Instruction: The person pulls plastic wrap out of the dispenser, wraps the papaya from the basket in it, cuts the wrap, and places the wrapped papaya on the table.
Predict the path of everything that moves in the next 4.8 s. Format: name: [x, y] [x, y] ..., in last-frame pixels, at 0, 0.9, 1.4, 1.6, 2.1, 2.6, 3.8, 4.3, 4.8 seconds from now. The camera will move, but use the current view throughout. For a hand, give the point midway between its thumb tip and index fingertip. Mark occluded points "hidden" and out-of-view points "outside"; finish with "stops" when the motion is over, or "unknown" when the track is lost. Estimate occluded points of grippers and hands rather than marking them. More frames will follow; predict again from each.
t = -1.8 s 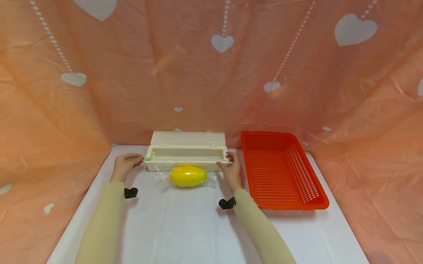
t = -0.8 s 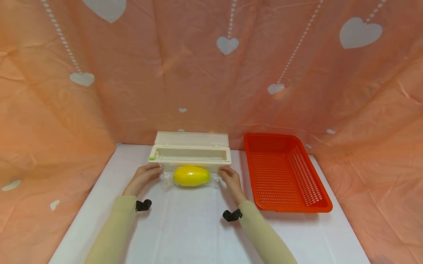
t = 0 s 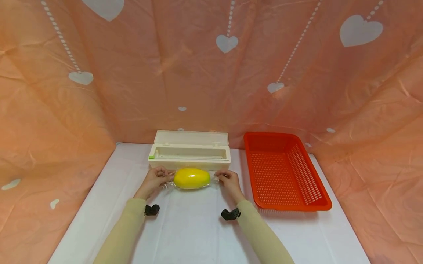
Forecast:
yellow papaya in plastic wrap: [192, 178] [197, 185] [198, 186] [198, 186] [198, 188] [196, 189] [194, 189] [196, 189] [197, 187]
left hand: [168, 178] [175, 181] [175, 184] [176, 183] [175, 188] [176, 190] [186, 188] [189, 188] [190, 188]
right hand: [214, 175] [222, 177] [217, 182] [216, 182] [215, 179] [212, 177] [216, 173] [208, 188] [202, 206]

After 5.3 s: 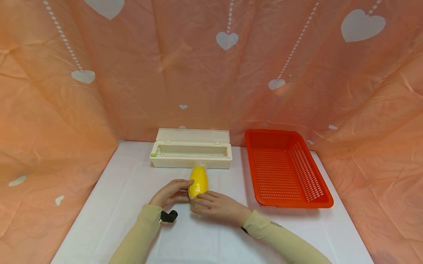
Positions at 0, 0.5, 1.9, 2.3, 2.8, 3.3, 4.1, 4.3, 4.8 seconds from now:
left hand: [191, 185] [191, 184] [193, 183] [193, 183] [194, 183] [192, 183] [175, 171] [173, 174] [182, 182]
right hand: [197, 209] [200, 206] [196, 187] [196, 188] [197, 185] [204, 183] [206, 187] [210, 189] [212, 179]

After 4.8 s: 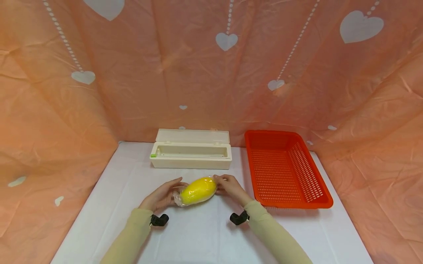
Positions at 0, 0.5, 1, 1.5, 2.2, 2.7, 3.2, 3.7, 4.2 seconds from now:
left hand: [182, 183] [193, 188] [193, 183] stops
right hand: [212, 179] [210, 176] [209, 174] [209, 174] [208, 190] [200, 206] [195, 211] [196, 204] [196, 191]

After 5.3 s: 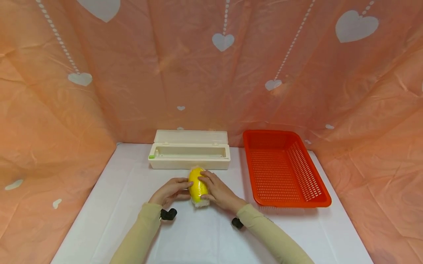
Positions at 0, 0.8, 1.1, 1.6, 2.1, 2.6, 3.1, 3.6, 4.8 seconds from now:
left hand: [190, 183] [186, 180] [186, 179] [189, 179] [196, 181] [196, 183] [196, 184] [194, 179] [184, 170]
right hand: [197, 188] [209, 176] [207, 177] [207, 179] [208, 182] [211, 182] [211, 180] [210, 178] [220, 165]

